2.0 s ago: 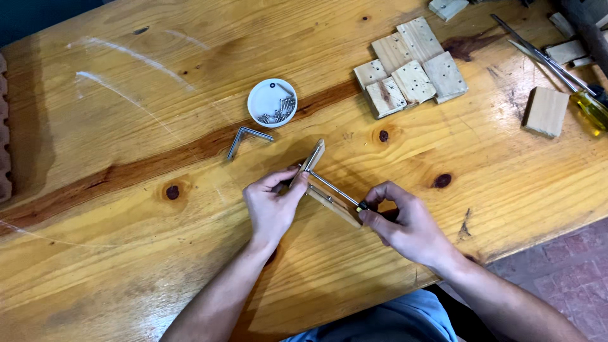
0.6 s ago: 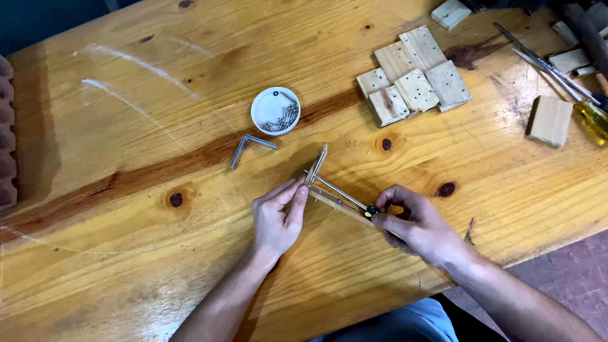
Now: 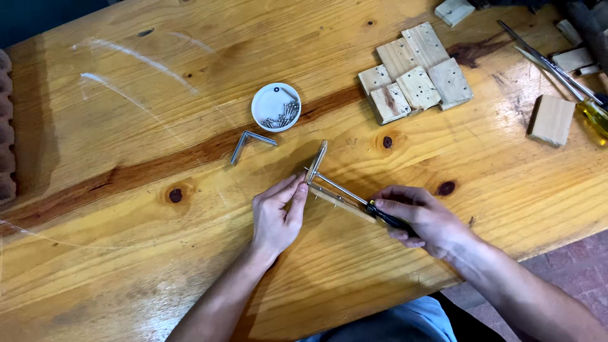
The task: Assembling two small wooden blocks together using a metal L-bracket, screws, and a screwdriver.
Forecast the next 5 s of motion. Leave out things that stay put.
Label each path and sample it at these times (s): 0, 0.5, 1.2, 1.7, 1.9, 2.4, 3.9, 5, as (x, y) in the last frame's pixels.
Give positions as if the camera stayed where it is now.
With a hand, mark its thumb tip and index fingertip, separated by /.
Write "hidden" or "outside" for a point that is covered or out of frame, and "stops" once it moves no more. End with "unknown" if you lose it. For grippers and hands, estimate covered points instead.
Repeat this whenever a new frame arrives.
black and yellow screwdriver: (371, 207) (371, 195) (371, 212) (374, 215) (374, 218) (381, 213) (369, 205) (369, 205)
L-shaped wooden block and bracket assembly: (317, 187) (316, 185) (318, 186) (318, 187) (319, 188) (319, 186) (293, 185) (292, 199)
left hand: (303, 188)/(312, 175) (303, 187)/(311, 176) (305, 186)/(311, 172) (303, 186)/(311, 173) (305, 187)/(313, 174) (311, 185)/(313, 171) (289, 167)/(292, 162) (297, 177)/(300, 165)
right hand: (378, 202)/(377, 206) (377, 208)/(375, 199) (356, 238)/(363, 224) (358, 231)/(365, 230) (358, 234)/(363, 228) (354, 234)/(375, 235) (291, 137)/(289, 131) (316, 148)/(309, 141)

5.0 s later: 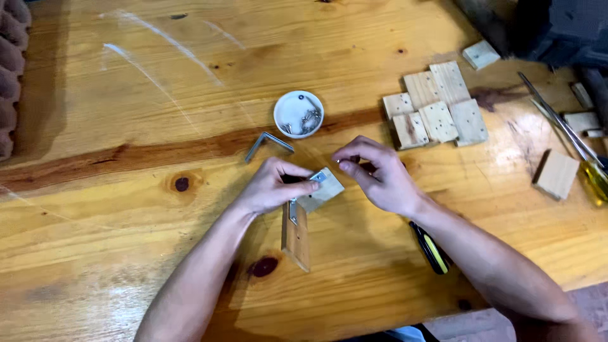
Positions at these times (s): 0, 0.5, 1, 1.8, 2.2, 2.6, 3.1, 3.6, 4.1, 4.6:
black and yellow screwdriver: (418, 229) (418, 229) (418, 229) (418, 229) (501, 233) (468, 236) (421, 236) (421, 238) (420, 240) (411, 237)
L-shaped wooden block and bracket assembly: (302, 209) (305, 211) (311, 207) (314, 219) (325, 220) (331, 224) stops
small silver screw: (339, 161) (322, 182) (328, 178) (331, 183) (342, 185) stops
left hand: (311, 188)/(316, 177) (317, 190)/(321, 180) (322, 187)/(325, 174) (326, 192)/(331, 182) (337, 192)/(335, 183) (338, 192)/(338, 179) (333, 193)/(339, 183) stops
right hand: (340, 165)/(335, 157) (327, 178)/(326, 182) (328, 182)/(327, 184) (356, 206)/(362, 196) (403, 247)/(429, 218) (409, 251)/(415, 237) (391, 249)/(395, 236) (385, 256)/(403, 242) (391, 248)/(398, 240) (392, 250)/(395, 239)

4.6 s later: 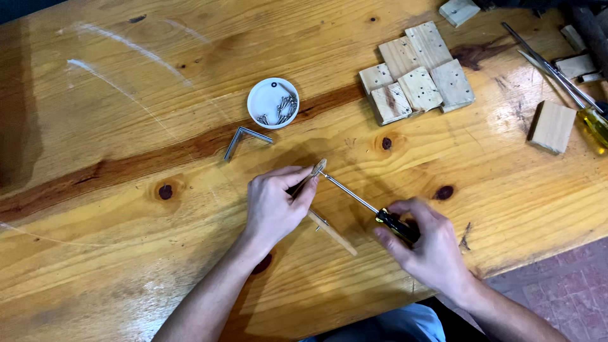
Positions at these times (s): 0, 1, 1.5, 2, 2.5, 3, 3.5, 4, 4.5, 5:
left hand: (314, 181)/(319, 169) (318, 185)/(323, 171) (317, 191)/(322, 180) (318, 189)/(324, 181) (318, 192)/(323, 182) (318, 192)/(324, 180) (318, 193)/(323, 183) stops
right hand: (384, 228)/(387, 217) (388, 221)/(388, 222) (385, 226)/(387, 217) (383, 224)/(388, 213) (384, 231)/(392, 220) (382, 234)/(393, 220) (383, 235)/(395, 215) (376, 240)/(388, 218) (379, 231)/(386, 216) (380, 229)/(388, 215)

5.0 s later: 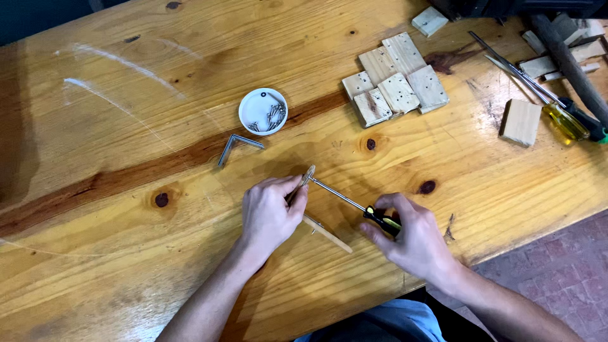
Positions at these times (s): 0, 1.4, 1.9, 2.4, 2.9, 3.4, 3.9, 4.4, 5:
right hand: (368, 225)/(375, 212) (367, 218)/(368, 211) (367, 223)/(371, 217) (368, 229)/(372, 219) (367, 228)/(374, 216) (365, 228)/(374, 216) (364, 233)/(372, 214) (363, 217)/(362, 215) (358, 230)/(363, 207)

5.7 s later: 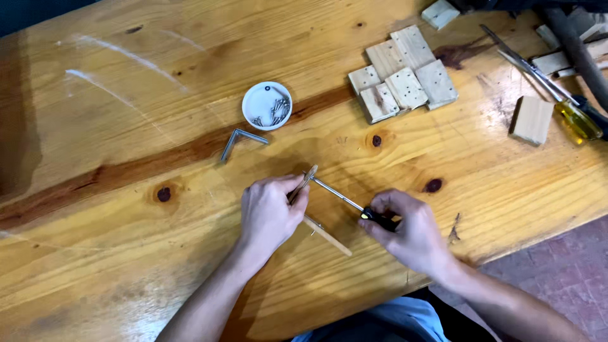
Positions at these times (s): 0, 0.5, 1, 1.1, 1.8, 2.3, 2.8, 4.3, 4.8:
black and yellow screwdriver: (367, 213) (364, 214) (395, 203) (415, 196) (418, 194) (442, 237) stops
L-shaped wooden block and bracket assembly: (307, 219) (305, 215) (303, 217) (303, 217) (331, 213) (325, 200) (318, 177) stops
left hand: (307, 195)/(307, 183) (306, 192)/(306, 179) (308, 192)/(306, 183) (308, 195)/(302, 182) (334, 188)/(333, 181) (318, 201)/(308, 176) (333, 221)/(302, 179) (300, 223)/(292, 226) (300, 222)/(293, 221)
right hand: (363, 229)/(373, 212) (362, 210)/(364, 227) (390, 222)/(388, 208) (406, 207)/(407, 195) (405, 198)/(410, 185) (351, 181)/(348, 176) (351, 181)/(353, 178) (358, 189)/(355, 176) (360, 188)/(356, 171)

